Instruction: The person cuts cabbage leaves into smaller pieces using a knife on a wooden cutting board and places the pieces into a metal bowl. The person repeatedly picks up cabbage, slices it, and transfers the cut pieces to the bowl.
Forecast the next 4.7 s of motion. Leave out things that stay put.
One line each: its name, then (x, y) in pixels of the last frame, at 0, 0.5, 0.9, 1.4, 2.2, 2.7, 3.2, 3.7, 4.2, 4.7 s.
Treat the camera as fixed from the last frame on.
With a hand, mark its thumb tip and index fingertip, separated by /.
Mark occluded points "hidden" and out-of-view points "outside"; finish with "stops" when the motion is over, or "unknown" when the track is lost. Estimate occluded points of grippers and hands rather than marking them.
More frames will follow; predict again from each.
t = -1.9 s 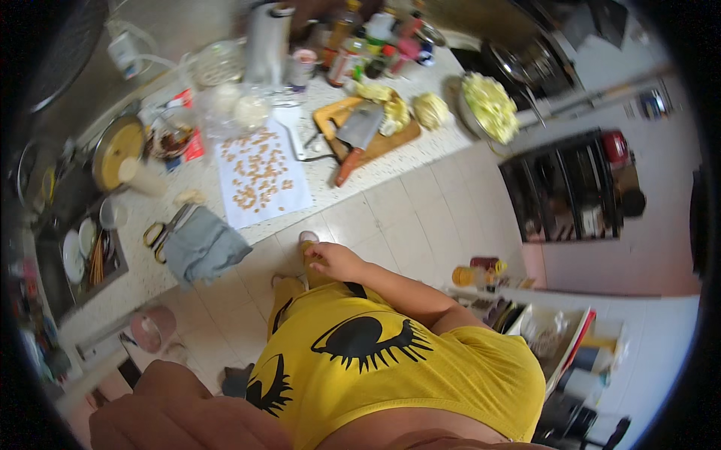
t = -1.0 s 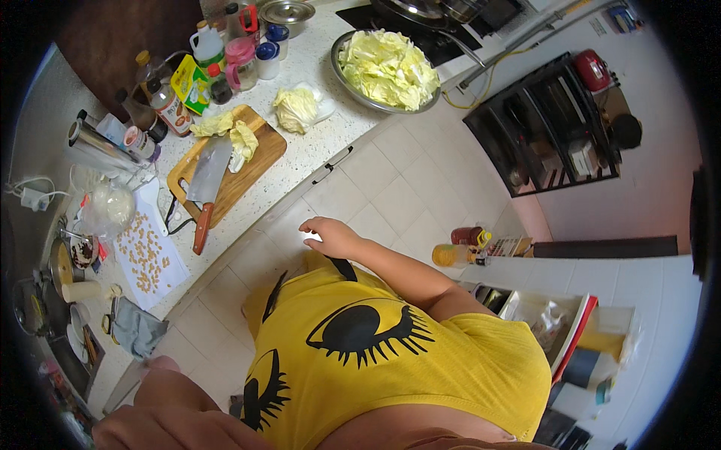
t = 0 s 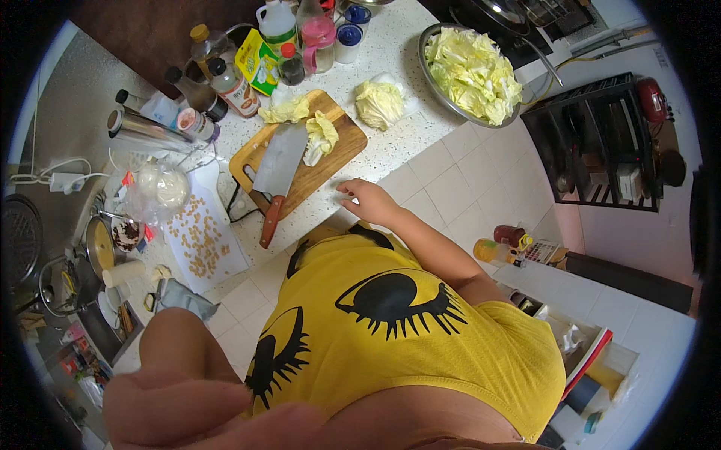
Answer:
cleaver with wooden handle: (279, 171) (279, 171) (279, 171) (279, 167) (294, 191) (297, 181) (301, 173) (303, 170) (301, 167) (303, 158)
left hand: outside (243, 426)/(245, 440) (240, 228)/(257, 197) (283, 214)/(274, 192) (292, 232)/(284, 216) (294, 226)/(287, 215) (300, 215)/(292, 204) (300, 214)/(293, 205) (299, 209)/(291, 204) (297, 203)/(288, 200)
right hand: (344, 203)/(341, 191) (339, 188)/(337, 177) (350, 161)/(348, 153) (332, 147)/(343, 120) (330, 143)/(332, 128) (330, 142)/(335, 125) (332, 143)/(336, 127) stops

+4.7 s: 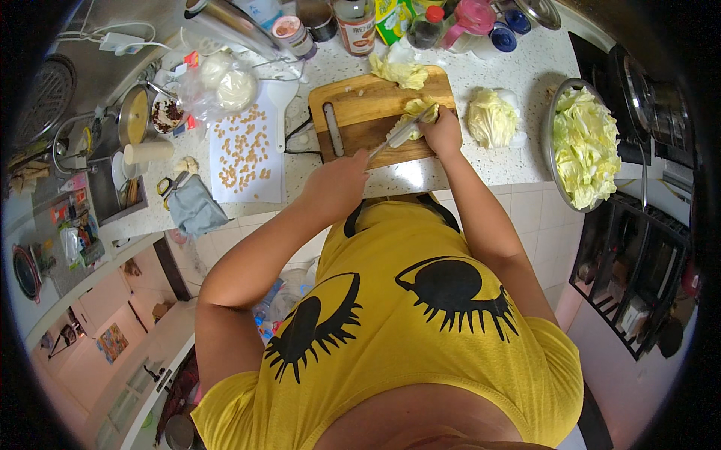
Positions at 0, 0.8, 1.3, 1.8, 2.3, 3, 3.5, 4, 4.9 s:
cleaver with wooden handle: (397, 137) (393, 135) (375, 136) (394, 150) (400, 148) (394, 151) (377, 167) (327, 173) (318, 159)
left hand: (365, 176)/(358, 166) (357, 179)/(352, 170) (347, 164)/(342, 155) (370, 195)/(365, 187) (368, 198)/(368, 186) (363, 198)/(361, 185) (344, 216)/(342, 206) (315, 230)/(308, 215) (307, 214)/(301, 201)
right hand: (420, 124)/(429, 112) (415, 126)/(428, 112) (410, 122)/(426, 112) (420, 131)/(427, 115) (425, 129)/(428, 116) (426, 122)/(435, 117) (420, 123)/(428, 117) (414, 107)/(413, 95) (428, 119)/(434, 120)

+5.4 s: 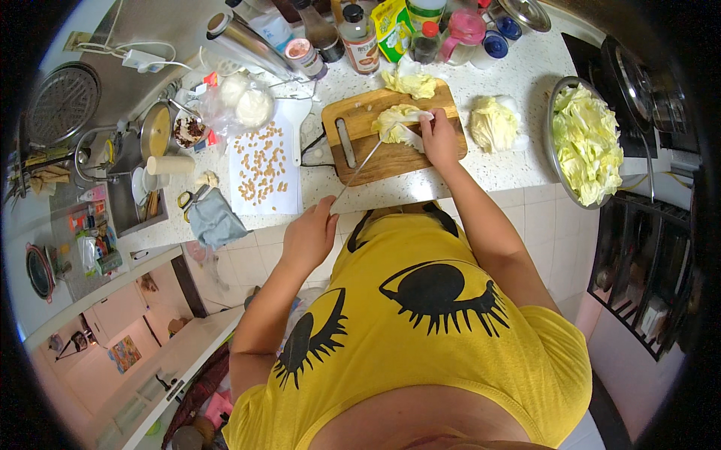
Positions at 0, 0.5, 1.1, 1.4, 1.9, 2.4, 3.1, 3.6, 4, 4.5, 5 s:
cleaver with wooden handle: (356, 172) (352, 163) (367, 171) (372, 167) (376, 158) (372, 155) (364, 157) (375, 148) (377, 149) (369, 154) (367, 150)
cabbage leaf: (400, 125) (386, 121) (398, 137) (396, 138) (396, 137) (396, 138) (403, 138) (397, 138) (396, 139) (400, 153) (401, 149)
left hand: (334, 216)/(331, 200) (330, 204)/(326, 189) (344, 210)/(341, 195) (347, 208)/(343, 194) (348, 199)/(344, 183) (343, 200)/(335, 189) (341, 196)/(331, 192) (345, 188)/(340, 176) (342, 190)/(341, 173) (347, 189)/(338, 181) (348, 175)/(338, 178)
right hand: (422, 117)/(428, 114) (409, 119)/(413, 113) (415, 124)/(418, 118) (415, 125)/(417, 119) (412, 124)/(414, 117) (413, 122)/(413, 115) (420, 136)/(425, 120) (420, 136)/(419, 108) (419, 136)/(422, 107) (420, 152)/(421, 134) (421, 149)/(418, 142)

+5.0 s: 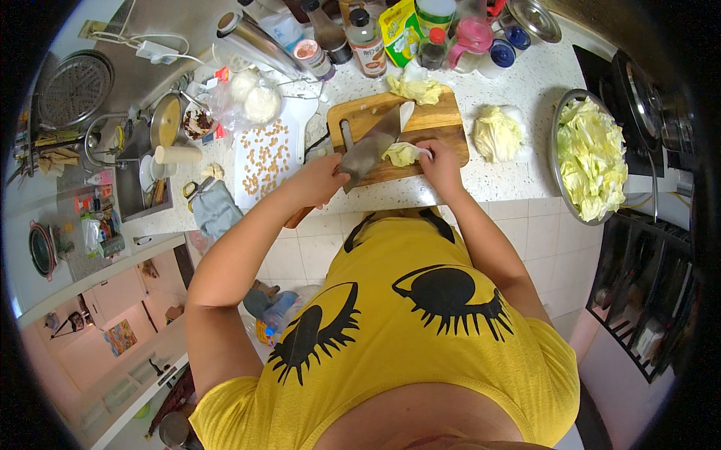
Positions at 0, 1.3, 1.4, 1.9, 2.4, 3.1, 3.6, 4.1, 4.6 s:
cleaver with wooden handle: (367, 153) (363, 152) (361, 153) (380, 153) (403, 164) (409, 162) (406, 159) (408, 157) (415, 148)
cabbage leaf: (403, 153) (418, 193) (431, 191) (417, 137) (417, 140) (416, 140) (413, 137) stops
cabbage leaf piece with white stem: (404, 114) (376, 112) stops
left hand: (348, 177)/(338, 179) (345, 176)/(339, 178) (345, 177)/(339, 178) (358, 199)/(352, 190) (380, 208)/(375, 193) (380, 204)/(374, 194) (375, 201)/(368, 192) (381, 199)/(373, 188) (389, 192)/(382, 179)
right hand: (423, 154)/(421, 147) (439, 191)/(437, 187) (452, 189)/(450, 184) (434, 148)/(434, 147) (432, 152)/(433, 157) (430, 152)/(437, 157) (432, 148)/(436, 146) (429, 143)/(434, 141) (430, 142)/(431, 138)

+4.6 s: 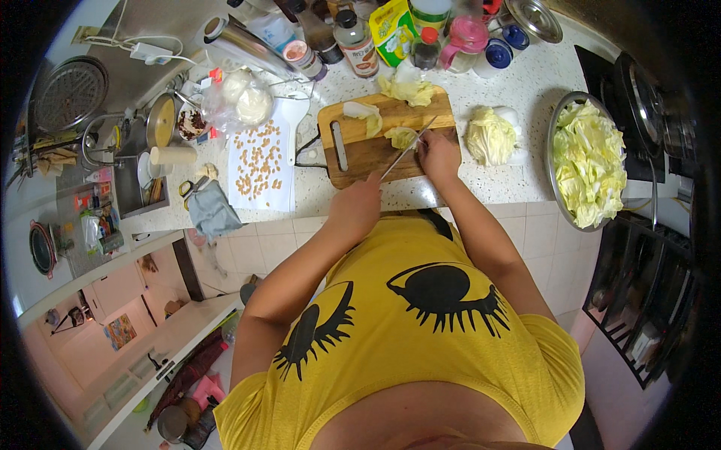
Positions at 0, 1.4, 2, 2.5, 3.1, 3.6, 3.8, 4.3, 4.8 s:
cleaver with wooden handle: (406, 151) (385, 160) (388, 153) stops
cabbage leaf: (403, 137) (444, 133) (399, 169) (398, 171) (466, 175) (577, 187) (578, 180) hidden hidden
left hand: (378, 195)/(372, 182) (355, 185)/(363, 166) (398, 164)/(400, 155) (397, 160)/(399, 156) (456, 153)/(461, 145) (571, 120)/(569, 112) (567, 107)/(570, 98) (536, 127)/(551, 97) (367, 150)/(361, 128)
right hand: (422, 144)/(423, 139) (467, 138)/(465, 132) (412, 162)/(411, 154) (409, 164)/(411, 157) (491, 185)/(493, 179) (585, 182)/(590, 179) (582, 179)/(592, 173) (565, 173)/(571, 163) (403, 136)/(403, 125)

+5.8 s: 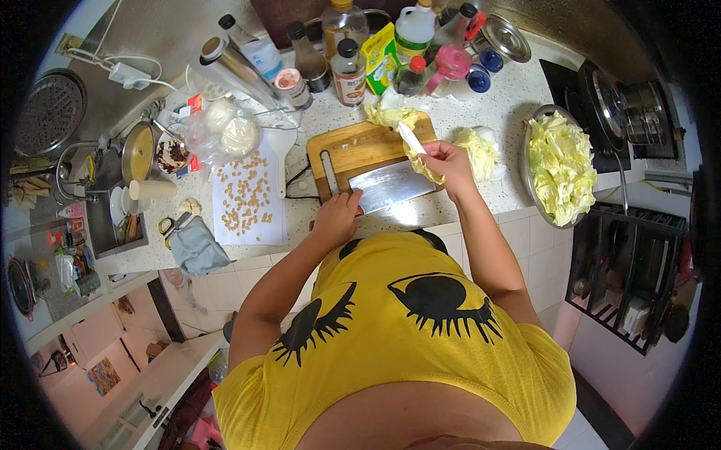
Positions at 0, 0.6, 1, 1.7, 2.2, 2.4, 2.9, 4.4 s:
cleaver with wooden handle: (383, 188) (377, 160) (413, 168) (408, 156) (367, 169) (368, 180) (386, 166) (386, 166)
cabbage leaf piece with white stem: (418, 154) (435, 143) (427, 143) (416, 152) (442, 144) (450, 146) (434, 172) (558, 156)
left hand: (351, 217)/(358, 195) (355, 229)/(349, 205) (387, 232)/(382, 206) (389, 222)/(383, 197) (350, 225)/(344, 201) (348, 216)/(350, 197) (393, 164)/(394, 143) (548, 145)/(557, 143)
right hand: (420, 156)/(420, 151) (446, 147)/(453, 147) (438, 147)/(442, 142) (425, 153)/(431, 150) (449, 146)/(455, 145) (456, 147)/(461, 147) (442, 169)/(449, 169) (565, 182)/(569, 177)

